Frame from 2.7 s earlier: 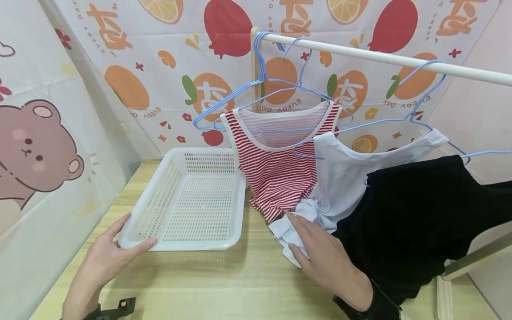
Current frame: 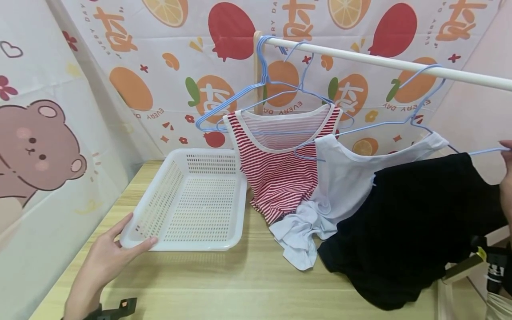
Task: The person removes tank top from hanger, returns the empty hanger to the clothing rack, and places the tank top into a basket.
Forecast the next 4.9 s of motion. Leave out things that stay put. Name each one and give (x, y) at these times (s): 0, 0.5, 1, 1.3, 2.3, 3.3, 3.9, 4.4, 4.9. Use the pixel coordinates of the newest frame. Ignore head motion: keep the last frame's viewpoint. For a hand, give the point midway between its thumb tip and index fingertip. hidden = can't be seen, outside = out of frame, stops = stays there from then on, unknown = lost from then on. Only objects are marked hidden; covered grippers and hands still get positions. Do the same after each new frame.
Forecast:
black tank top: hidden hidden (403, 227) (384, 231) (351, 241) (333, 248) (332, 249) stops
blue wire hanger: hidden hidden (479, 150) (440, 170) (363, 189) (347, 206) (345, 213) stops
left hand: (126, 227) (126, 226) (126, 227) (126, 226) (125, 226) (126, 226) (124, 225) (203, 208) (262, 222)

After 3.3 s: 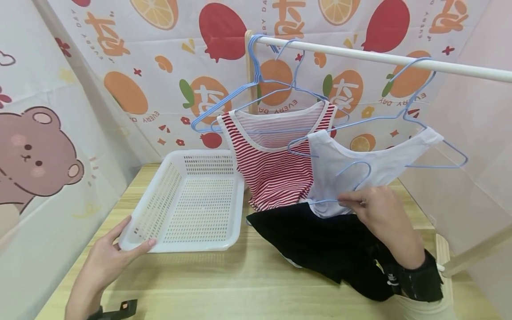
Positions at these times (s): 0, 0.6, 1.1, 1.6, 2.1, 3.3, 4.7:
blue wire hanger: (342, 203) (341, 209) (340, 210) (339, 213) (335, 218) (342, 213) (356, 211)
left hand: (125, 229) (123, 227) (199, 208) (258, 220) (273, 228) (269, 229) (265, 229)
right hand: (326, 201) (326, 208) (326, 210) (324, 211) (321, 217) (329, 212) (347, 208)

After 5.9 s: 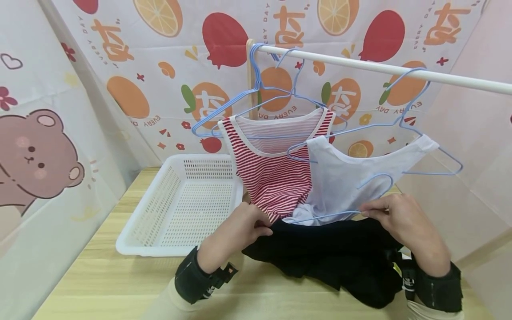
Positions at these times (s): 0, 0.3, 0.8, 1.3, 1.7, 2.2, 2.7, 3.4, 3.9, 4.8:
blue wire hanger: (358, 214) (357, 214) (360, 213) (359, 210) (360, 206) (358, 205) (354, 206) (348, 208) (348, 204) (354, 195)
left hand: (259, 233) (257, 232) (257, 230) (251, 228) (251, 227) (255, 224) (265, 233) (267, 235) (268, 237) (270, 241)
right hand: (349, 213) (349, 212) (353, 211) (353, 209) (357, 206) (355, 203) (350, 203) (344, 203) (348, 198) (361, 187)

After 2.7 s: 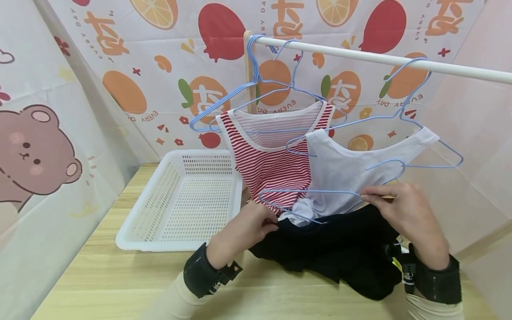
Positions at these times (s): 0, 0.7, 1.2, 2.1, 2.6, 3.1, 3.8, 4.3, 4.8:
blue wire hanger: (354, 201) (348, 203) (348, 199) (354, 190) (358, 188) (374, 184) (378, 187) (379, 191) (384, 194)
left hand: (264, 228) (266, 230) (268, 232) (269, 236) (269, 236) (270, 237) (272, 239) (254, 237) (217, 235)
right hand: (349, 197) (344, 198) (348, 193) (361, 181) (373, 179) (392, 177) (391, 176) (390, 181) (397, 183)

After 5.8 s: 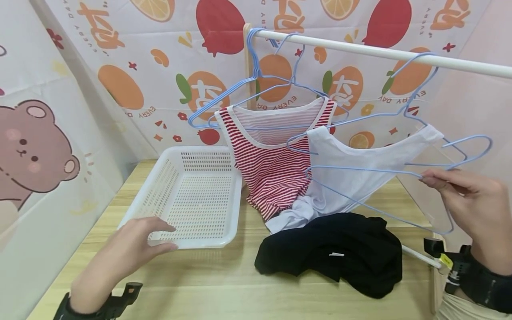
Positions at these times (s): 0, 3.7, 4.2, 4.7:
blue wire hanger: (406, 189) hidden (491, 169) (491, 169)
left hand: (162, 242) (152, 250) stops

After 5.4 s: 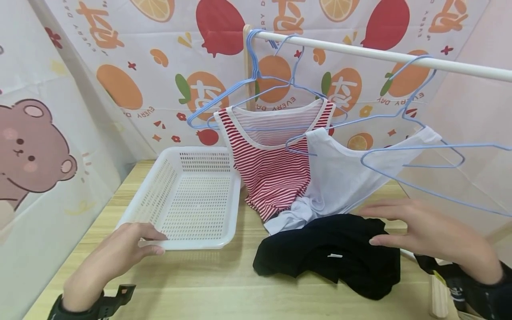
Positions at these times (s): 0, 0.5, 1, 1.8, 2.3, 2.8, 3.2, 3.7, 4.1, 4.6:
black tank top: (333, 250) (333, 250) (332, 252) (330, 256) (332, 263) (330, 266) (328, 263) (321, 251) (312, 240) (299, 226)
right hand: (350, 231) (330, 233) (328, 238) (326, 256) (333, 256) (332, 255) (328, 251) (323, 239) (318, 229) (307, 216)

